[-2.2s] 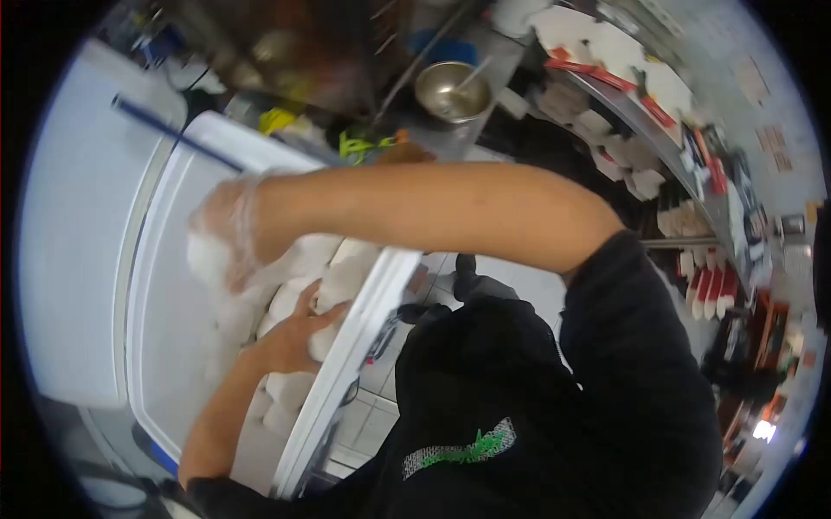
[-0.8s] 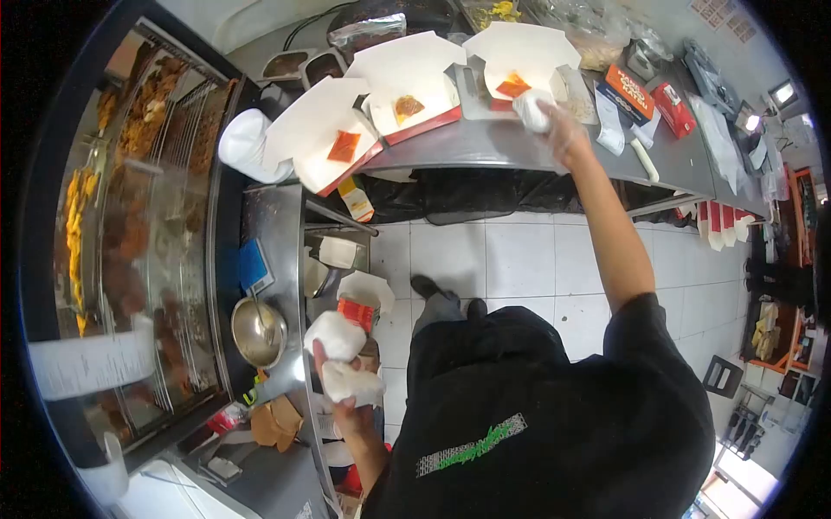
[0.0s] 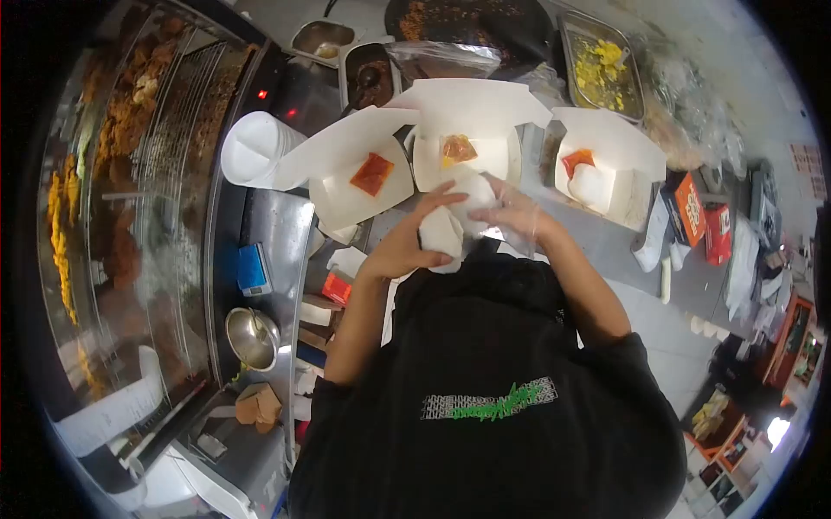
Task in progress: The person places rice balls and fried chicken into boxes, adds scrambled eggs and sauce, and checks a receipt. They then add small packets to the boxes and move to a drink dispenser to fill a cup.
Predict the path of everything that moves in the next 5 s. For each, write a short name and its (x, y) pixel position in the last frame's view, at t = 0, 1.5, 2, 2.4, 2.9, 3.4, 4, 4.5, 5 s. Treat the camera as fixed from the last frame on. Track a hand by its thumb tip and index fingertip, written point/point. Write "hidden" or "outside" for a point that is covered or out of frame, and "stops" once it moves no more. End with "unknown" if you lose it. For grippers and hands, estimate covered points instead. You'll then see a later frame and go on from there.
white wrapped rice ball: (473, 195) (466, 171) stops
white wrapped rice ball: (441, 236) (374, 185) stops
fried chicken piece: hidden hidden hidden hidden hidden (171, 132) (461, 227) (465, 275) (495, 251)
left hand: (446, 261)/(463, 197) (331, 214)/(330, 205) (347, 327)/(342, 320) (351, 341)/(346, 335) (331, 348)/(326, 343) (331, 339)/(328, 332) (390, 351)/(387, 347) (396, 352)/(394, 341) (390, 369)/(389, 365)
right hand: (471, 218)/(469, 183) (468, 166)/(468, 159) (119, 166)/(115, 134) (128, 135)/(122, 126) (122, 134)/(118, 119) (139, 150)/(142, 128) (461, 244)/(445, 214) (469, 299)/(453, 265) (501, 259)/(486, 241)

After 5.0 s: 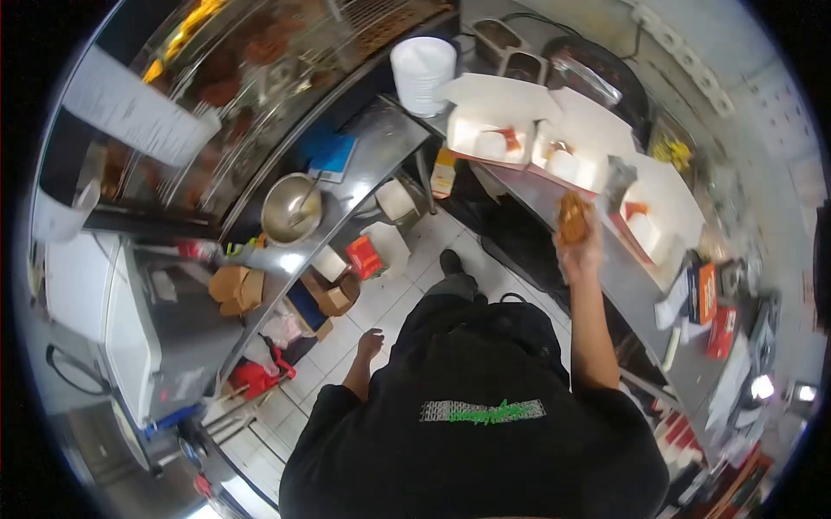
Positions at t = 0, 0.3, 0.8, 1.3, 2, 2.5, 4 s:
fried chicken piece: (573, 218) (545, 130) (506, 139) stops
left hand: (384, 337)/(384, 333) (398, 320)/(397, 313) (383, 332)/(378, 327) (350, 307)/(350, 304) (385, 311)/(384, 308) (378, 302)/(378, 299) (387, 283)/(392, 285)
right hand: (588, 207)/(577, 197) (558, 118)/(547, 115) (500, 145)/(505, 132) outside outside outside (585, 55)/(597, 48)

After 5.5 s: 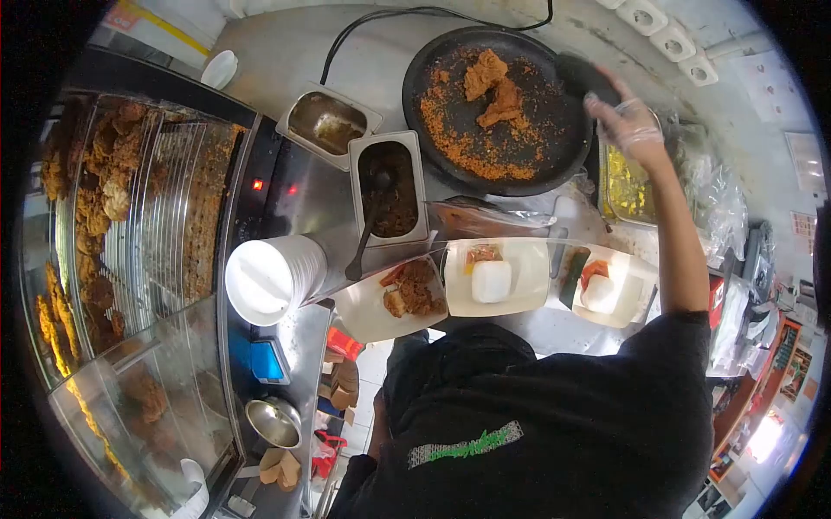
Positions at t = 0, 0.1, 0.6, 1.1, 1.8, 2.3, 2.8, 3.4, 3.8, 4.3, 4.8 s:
black stone pestle: (587, 80) (576, 104) (654, 48) (560, 51) (534, 84) (535, 66) (529, 26) (476, 47) (470, 48) (518, 43) (563, 128)
right hand: (590, 105)/(594, 70) (575, 124)/(580, 87) (597, 59)/(604, 29) (545, 87)/(545, 62) (530, 100)/(528, 72) (533, 98)/(532, 74) (506, 38)/(507, 27) (476, 57)/(471, 49) (470, 57)/(464, 49) (491, 46)/(496, 48) (567, 155)/(562, 118)

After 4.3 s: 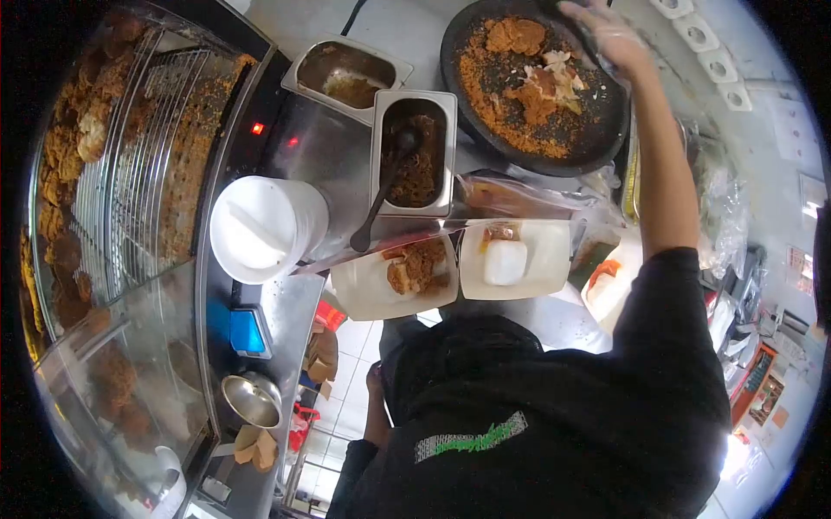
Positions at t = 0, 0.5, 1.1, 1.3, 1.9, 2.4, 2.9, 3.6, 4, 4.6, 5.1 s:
fried chicken piece: (545, 88) (545, 88) (543, 96) (525, 120) (523, 133) (538, 145) (690, 269) (659, 296) stops
fried chicken piece: (515, 36) (515, 36) (515, 36) (515, 36) (515, 36) (515, 36) (515, 36) (515, 36) (496, 43) (537, 256) (531, 257)
black stone pestle: (571, 22) (603, 116) (610, 133) stops
left hand: (382, 363)/(384, 360) (379, 356)/(383, 352) (380, 360)/(382, 356) (384, 358)/(384, 356) (380, 363)/(384, 359) (377, 372)/(379, 368) (360, 355)/(360, 351) (368, 348)/(371, 343) (392, 382)/(393, 382) (356, 336)/(357, 325) (381, 356)/(383, 346)
right hand: (553, 17)/(555, 21) (613, 142)/(610, 105) (527, 103)/(540, 58) (502, 129)/(515, 83) (506, 138)/(499, 116) (540, 163)/(522, 142) (703, 276)/(707, 258) (650, 261)/(659, 236) (495, 57)/(492, 31) (562, 286)/(571, 261) (615, 336)/(622, 334)

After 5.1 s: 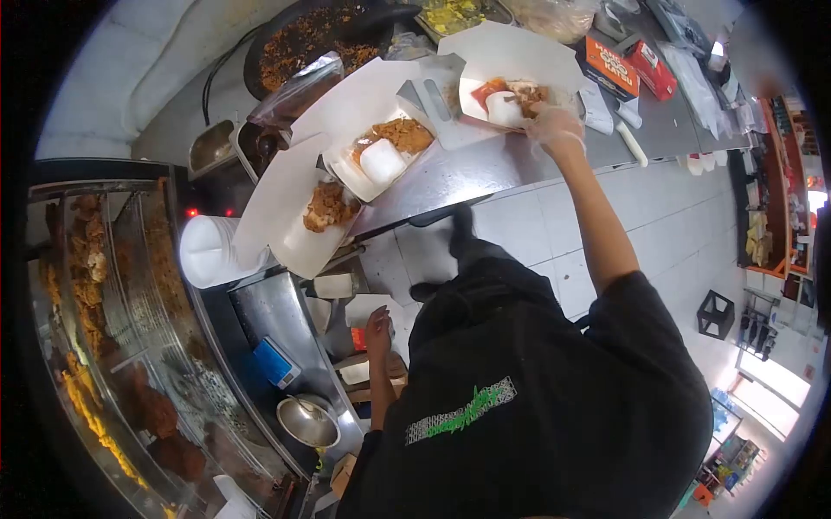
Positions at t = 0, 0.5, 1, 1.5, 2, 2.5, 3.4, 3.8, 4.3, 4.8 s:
white and red takeaway box: (514, 91) (505, 99) (551, 70) stops
white and red takeaway box: (373, 136) (373, 136) (382, 134) (390, 131) (474, 95) stops
white and red takeaway box: (305, 211) (305, 211) (305, 211) (305, 211) (305, 211) (305, 211) (305, 211) (305, 211) (332, 202) (388, 144)
left hand: (385, 315)/(384, 307) (403, 224)/(397, 219) (381, 180)/(367, 184) (393, 182)/(369, 179) (440, 141)/(424, 141) (417, 99)/(418, 111) (435, 114)/(430, 104) (353, 207)/(340, 202) (327, 254)/(322, 250) (353, 186)/(349, 189)
right hand: (531, 120)/(542, 116) (552, 107)/(555, 108) (583, 67)/(582, 62) (435, 136)/(438, 135) (523, 100)/(523, 96) (527, 105)/(519, 82) (521, 110)/(515, 87) (510, 105)/(506, 91) (506, 132)/(497, 130) (513, 130)/(505, 122)

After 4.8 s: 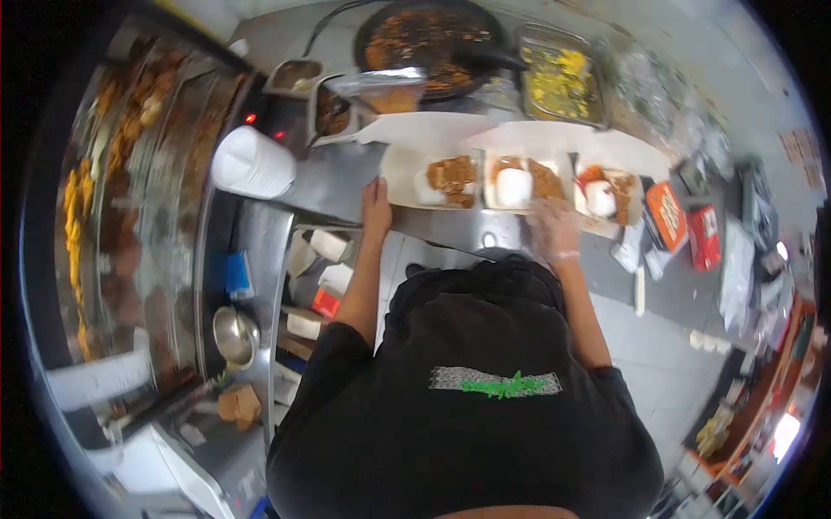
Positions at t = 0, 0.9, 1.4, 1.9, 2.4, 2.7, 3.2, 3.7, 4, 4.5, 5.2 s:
left hand: (382, 182)/(380, 181) (278, 337)/(270, 328) (172, 383)/(160, 380) (159, 375)/(150, 372) (166, 378)/(158, 371) (167, 374)/(160, 368) (169, 373)/(163, 367) (213, 317)/(211, 306) (287, 263)/(290, 249) (424, 221)/(429, 209) (437, 216)/(436, 213)
right hand: (537, 219)/(534, 209) (348, 283)/(347, 281) (307, 297)/(302, 294) (309, 304)/(309, 301) (312, 299)/(316, 295) (309, 303)/(311, 300) (321, 288)/(326, 283) (365, 263)/(367, 257) (503, 179)/(504, 170) (573, 60)/(572, 58) (570, 76)/(571, 74)

